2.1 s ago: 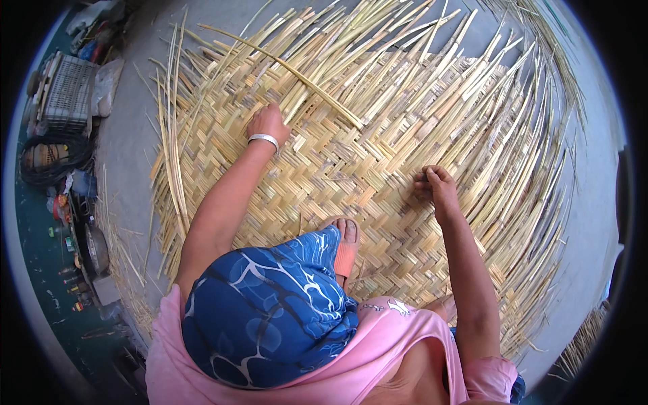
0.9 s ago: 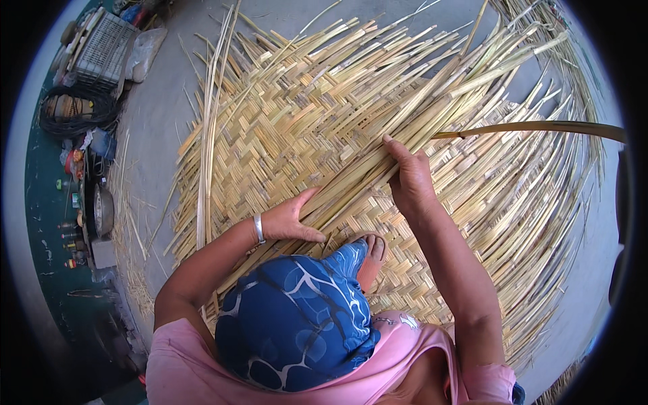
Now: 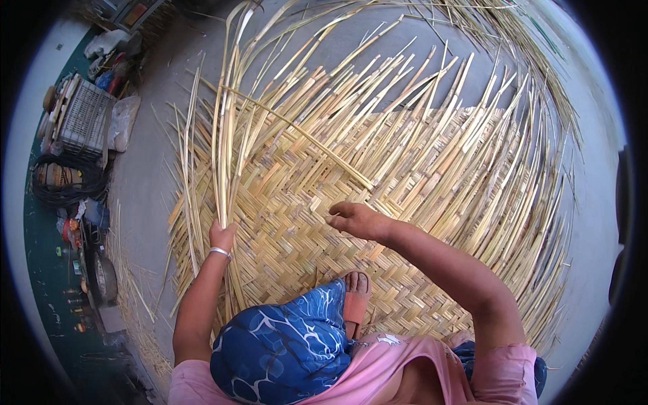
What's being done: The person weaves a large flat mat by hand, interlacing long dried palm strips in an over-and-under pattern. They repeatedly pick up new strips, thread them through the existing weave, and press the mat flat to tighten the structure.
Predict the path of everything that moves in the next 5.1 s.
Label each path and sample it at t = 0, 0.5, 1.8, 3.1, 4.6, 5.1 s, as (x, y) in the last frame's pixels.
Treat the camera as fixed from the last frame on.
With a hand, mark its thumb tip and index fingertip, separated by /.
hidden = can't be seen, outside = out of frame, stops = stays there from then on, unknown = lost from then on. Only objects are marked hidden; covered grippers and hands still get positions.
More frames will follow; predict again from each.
bundle of dried palm strips: (223, 192) (189, 185) (216, 147) stops
long yellowish palm strip: (299, 130) (299, 130) (299, 130) (299, 130) hidden (422, 126)
left hand: (233, 223)/(229, 220) (206, 196)/(198, 196) (360, 314)/(362, 304) (303, 157)/(301, 159) (379, 155)/(377, 156) (367, 159)/(376, 156)
right hand: (326, 222)/(331, 214) (481, 247)/(481, 245) (428, 294)/(428, 272) (408, 216)/(406, 205) (380, 178)/(379, 184) (366, 185)/(368, 171)

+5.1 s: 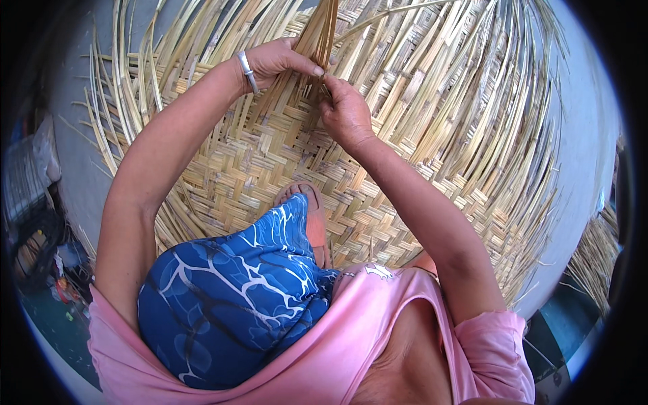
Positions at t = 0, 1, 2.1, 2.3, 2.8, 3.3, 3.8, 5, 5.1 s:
long yellowish palm strip: (385, 13) (223, 59) (206, 44) (246, 26) (261, 21) (261, 22) (270, 21) (209, 23) (207, 24)
left hand: (318, 69)/(329, 60) (257, 64)/(246, 69) (228, 40)/(229, 53) (247, 28)/(241, 34) (247, 45)/(232, 43) (251, 46)/(248, 42) (262, 50)/(250, 49) (232, 34)/(241, 27) (232, 34)/(239, 27)
right hand: (324, 99)/(322, 80) (336, 114)/(327, 98) (251, 73)/(259, 67) (256, 68)/(264, 67) (260, 72)/(268, 75) (259, 76)/(268, 80) (262, 76)/(267, 77) (256, 67)/(257, 56) (257, 67)/(258, 55)

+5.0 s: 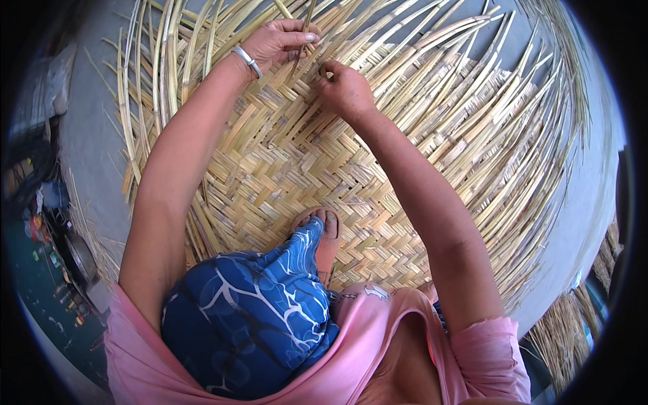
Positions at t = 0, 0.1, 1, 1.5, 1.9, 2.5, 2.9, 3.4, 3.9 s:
long yellowish palm strip: (288, 15) (285, 14) (269, 27) (265, 30) (280, 37) (303, 50) (255, 47) (191, 52) (222, 34)
left hand: (312, 39)/(320, 33) (311, 38)/(317, 33) (294, 47)/(294, 40) (290, 57)/(293, 47) (302, 54)/(296, 53) (299, 50)/(295, 47) (301, 56)/(292, 53) (290, 61)/(283, 55) (286, 65)/(273, 57)

